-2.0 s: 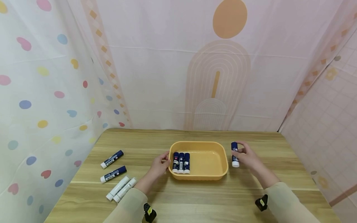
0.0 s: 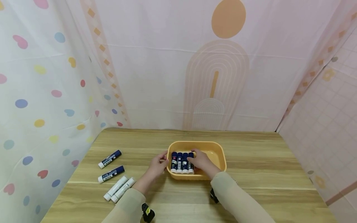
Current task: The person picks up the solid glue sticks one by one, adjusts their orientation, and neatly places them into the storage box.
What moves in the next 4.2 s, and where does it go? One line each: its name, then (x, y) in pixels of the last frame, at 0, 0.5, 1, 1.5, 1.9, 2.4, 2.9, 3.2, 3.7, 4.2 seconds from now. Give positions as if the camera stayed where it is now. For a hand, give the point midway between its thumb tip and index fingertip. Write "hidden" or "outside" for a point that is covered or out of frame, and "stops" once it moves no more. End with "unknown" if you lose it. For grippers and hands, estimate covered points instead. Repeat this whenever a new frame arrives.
blue glue stick: (112, 174) (112, 174) (112, 174) (112, 174) (112, 174) (114, 172) (113, 167) (120, 164) (137, 162) (162, 154)
left hand: (161, 155) (159, 154) (152, 154) (138, 160) (116, 163) (110, 168) (110, 160) (117, 156) (131, 153) (154, 146)
right hand: (181, 154) (186, 152) (211, 148) (214, 153) stops

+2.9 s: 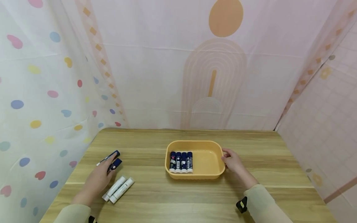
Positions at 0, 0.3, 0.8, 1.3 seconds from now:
blue glue stick: (112, 168) (118, 165) (135, 162) (161, 154)
left hand: (109, 161) (115, 157) (129, 153) (152, 146)

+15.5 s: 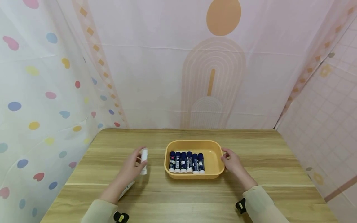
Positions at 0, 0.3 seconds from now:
white glue stick: (144, 162) (162, 155)
left hand: (140, 152) (155, 147)

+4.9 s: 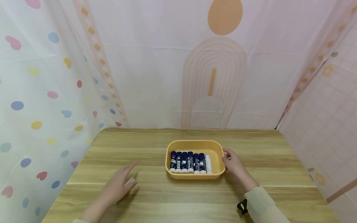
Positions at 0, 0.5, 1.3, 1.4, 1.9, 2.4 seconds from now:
white glue stick: (129, 183) (126, 187) (132, 178) (133, 176) (142, 168) (161, 158)
left hand: (130, 170) (123, 183) (130, 168) (131, 167) (138, 159) (155, 150)

